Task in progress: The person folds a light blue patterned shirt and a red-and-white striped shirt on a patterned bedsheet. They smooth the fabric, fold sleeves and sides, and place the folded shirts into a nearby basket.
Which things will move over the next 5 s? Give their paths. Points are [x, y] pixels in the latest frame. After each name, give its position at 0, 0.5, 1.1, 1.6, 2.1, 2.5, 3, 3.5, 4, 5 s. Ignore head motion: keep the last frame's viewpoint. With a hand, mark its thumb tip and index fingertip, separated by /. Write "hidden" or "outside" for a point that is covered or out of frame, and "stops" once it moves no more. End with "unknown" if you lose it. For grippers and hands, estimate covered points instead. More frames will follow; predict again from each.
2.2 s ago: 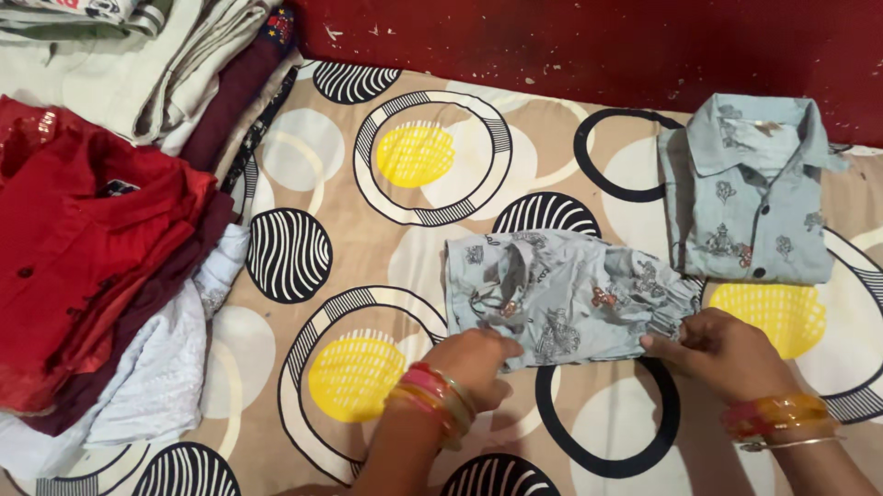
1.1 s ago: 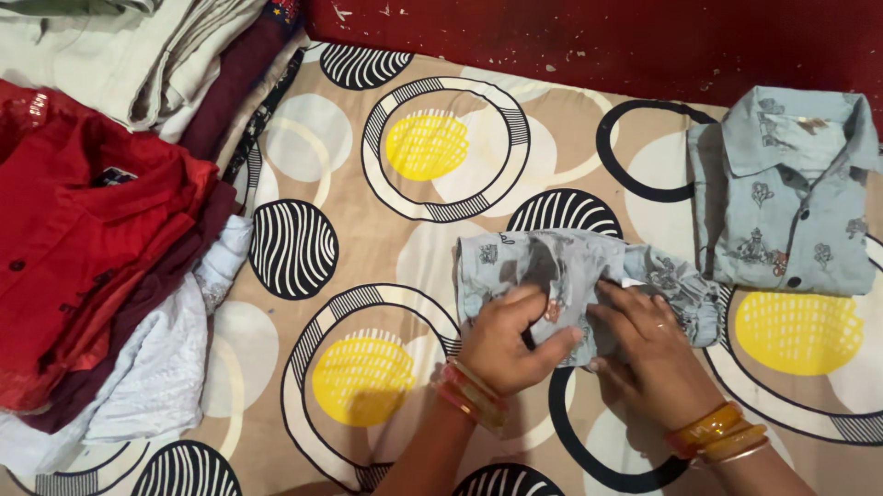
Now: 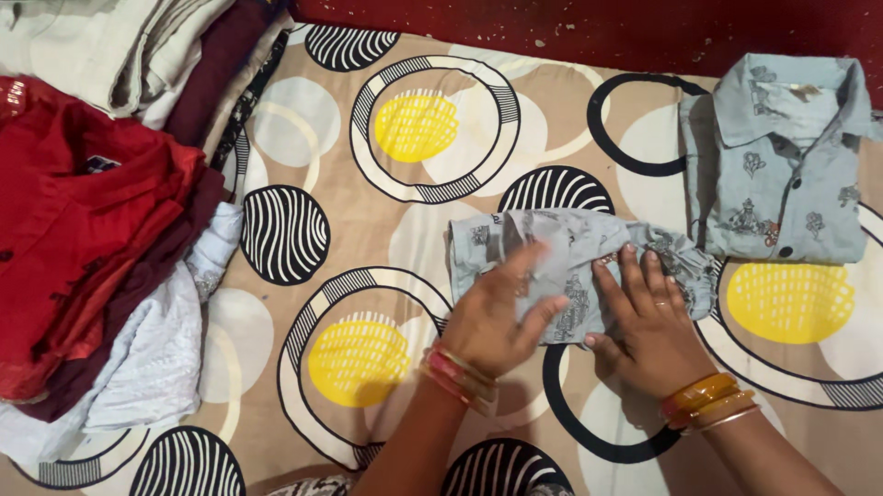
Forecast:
light blue printed pants: [579, 273] [575, 271] [576, 269] [556, 271] [554, 281] [565, 284] [575, 275] [555, 275] [564, 275] [570, 306]
left hand: [567, 307]/[538, 238] [516, 295]/[491, 214] [606, 334]/[620, 286] [613, 283]/[624, 255] [481, 229]/[463, 195] [587, 307]/[622, 273] [497, 235]/[490, 207] [480, 226]/[452, 197] [487, 266]/[455, 253] [484, 226]/[461, 236]
right hand: [589, 338]/[601, 264] [589, 330]/[595, 267] [550, 444]/[536, 356] [606, 337]/[608, 289] [601, 334]/[586, 276] [558, 444]/[537, 342] [650, 276]/[710, 242] [634, 272]/[650, 239] [635, 283]/[697, 222] [642, 306]/[679, 301]

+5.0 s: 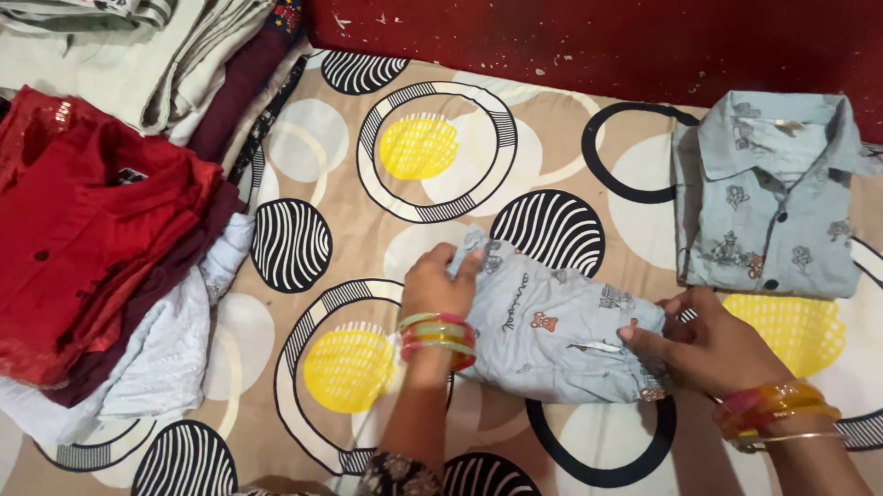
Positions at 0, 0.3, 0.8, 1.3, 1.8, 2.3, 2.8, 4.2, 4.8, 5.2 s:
light blue printed pants: [559, 328] [557, 322] [570, 299] [563, 295] [555, 283] [536, 272] [642, 271] [586, 304] [517, 347] [506, 345]
light blue printed collared shirt: [770, 198] [770, 198] [770, 198] [770, 198] [770, 198] [770, 198] [770, 198] [769, 199] [653, 307] [637, 335]
left hand: [477, 246]/[456, 255] [476, 244]/[468, 252] [479, 228]/[465, 220] [577, 314]/[555, 258] [560, 367]/[551, 301] [555, 287]/[557, 285] [587, 241]/[556, 196] [587, 291]/[563, 242] [528, 314]/[488, 278] [490, 326]/[447, 302]
right hand: [630, 331]/[670, 327] [632, 329]/[666, 348] [672, 305]/[696, 304] [577, 361]/[593, 281] [612, 366]/[601, 284] [596, 342]/[605, 299] [711, 261]/[731, 217] [743, 273]/[755, 276] [755, 325]/[749, 286] [646, 458]/[674, 320]

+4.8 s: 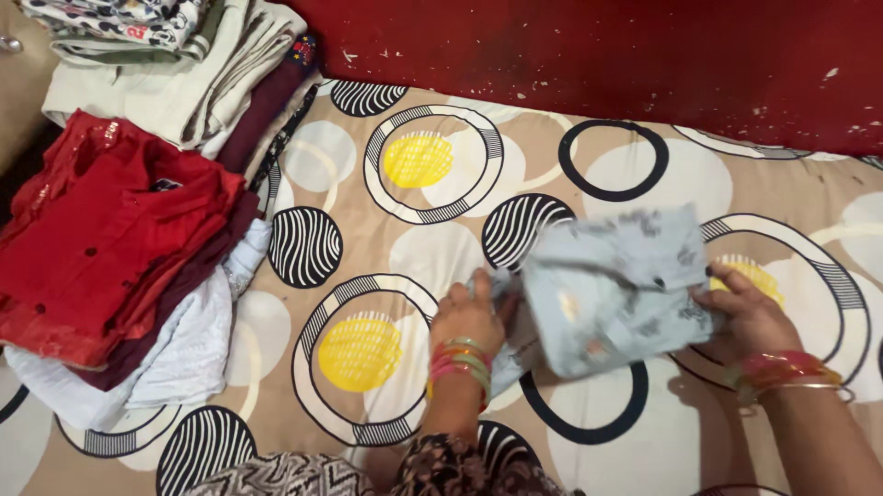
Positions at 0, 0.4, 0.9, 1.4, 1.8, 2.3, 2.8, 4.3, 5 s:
light blue printed pants: [502, 331] [492, 328] [496, 328] [498, 331] [486, 332] [670, 320] hidden hidden hidden
light blue printed collared shirt: [618, 289] [604, 311] [647, 288] [633, 304] [727, 260] [823, 245] [635, 314] [840, 206] outside
left hand: [511, 301]/[475, 271] [477, 312]/[439, 293] [480, 305]/[442, 288] [478, 306]/[443, 291] [472, 296]/[437, 278] [658, 285]/[656, 241] [530, 250]/[537, 244] [793, 225]/[747, 157] [857, 256]/outside
right hand: [703, 297]/[697, 267] [621, 424]/[636, 298] [692, 278]/[663, 280] [663, 336]/[652, 304] [750, 271]/[721, 254] [858, 255]/[824, 226] [650, 410]/[624, 325] outside/[882, 255] [844, 266]/outside

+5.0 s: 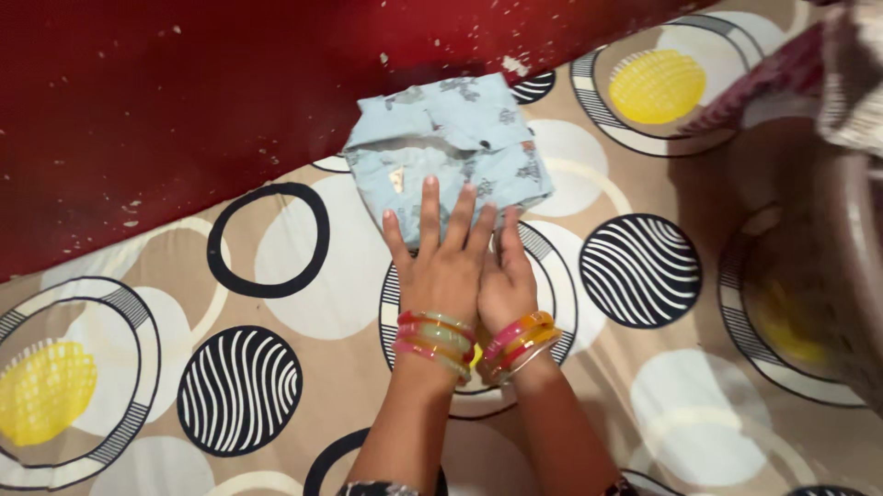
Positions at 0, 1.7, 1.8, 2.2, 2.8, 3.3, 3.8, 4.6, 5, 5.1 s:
light blue printed collared shirt: [448, 154] [434, 182] stops
red-and-white striped shirt: hidden outside outside outside outside [658, 261] [564, 318] [701, 344] [736, 411] [667, 383]
black garment: hidden outside outside outside outside [529, 189] [491, 163] [627, 336] [621, 475] [621, 475]
off-white garment: hidden outside outside outside outside [479, 385] [582, 407] outside stops
left hand: [479, 248]/[487, 202] outside outside outside [803, 347]/[734, 236] [380, 385]/[334, 338] [557, 265]/[481, 206] [714, 354]/[659, 335] [765, 391]/[714, 354] [750, 403]/[716, 367]

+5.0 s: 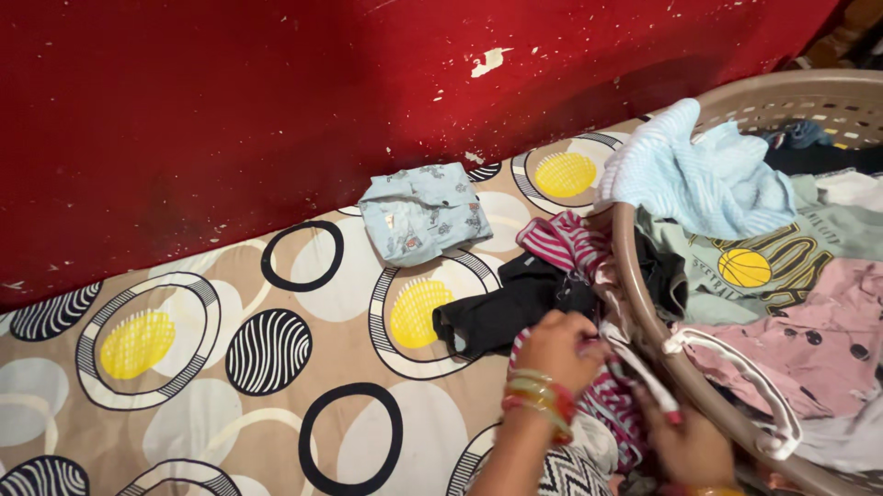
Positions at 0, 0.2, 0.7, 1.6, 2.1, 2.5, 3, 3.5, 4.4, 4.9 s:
red-and-white striped shirt: [590, 365] [554, 353] [644, 265] [199, 307] [256, 349] [315, 385] [298, 355] [318, 367] [347, 379] [372, 376]
left hand: [604, 348]/[580, 329] [603, 363]/[587, 342] [643, 190]/[648, 189] outside outside [132, 480]/[144, 469] [304, 472]/[292, 470] [248, 442]/[262, 441] outside/[245, 457] [319, 297]/[297, 296]
right hand: [643, 400]/[665, 380] [610, 411]/[634, 368] [604, 286]/[640, 254] [484, 165]/[425, 167] [436, 320]/[436, 351] [430, 317]/[423, 311] [360, 389]/[343, 375] [420, 382]/[454, 384] [433, 369]/[446, 361] [400, 334]/[403, 324]

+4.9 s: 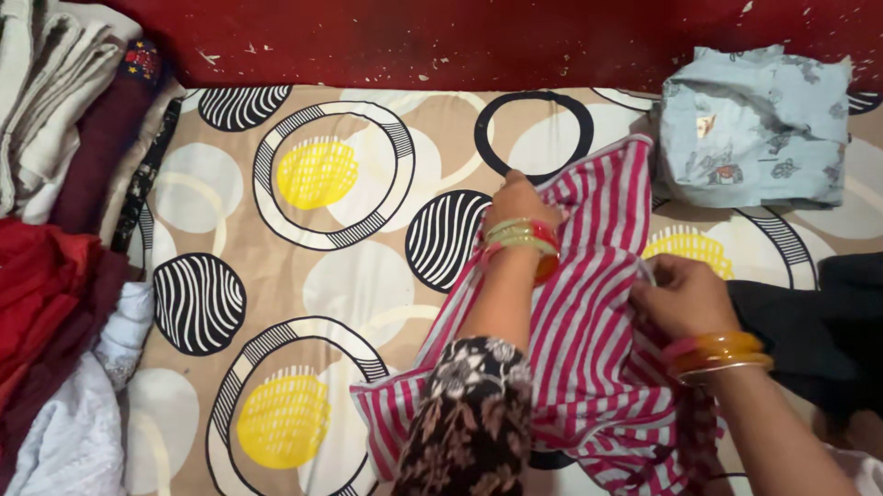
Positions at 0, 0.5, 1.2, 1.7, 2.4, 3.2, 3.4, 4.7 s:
red-and-white striped shirt: [586, 324] [543, 343] [538, 325] [533, 306] [502, 297] [482, 278] [484, 278] [537, 280]
left hand: [559, 200]/[526, 188] [377, 315]/[385, 291] [406, 298]/[392, 291] [519, 311]/[511, 304] [560, 296]/[554, 288] [546, 272]/[534, 267] [556, 266]/[544, 261] [569, 250]/[566, 244]
right hand: [637, 287]/[642, 275] [658, 267]/[674, 262] [643, 260]/[636, 234] [571, 374]/[567, 341] [561, 327]/[559, 312] [596, 243]/[598, 219] [609, 239]/[598, 214] [588, 263]/[610, 226]

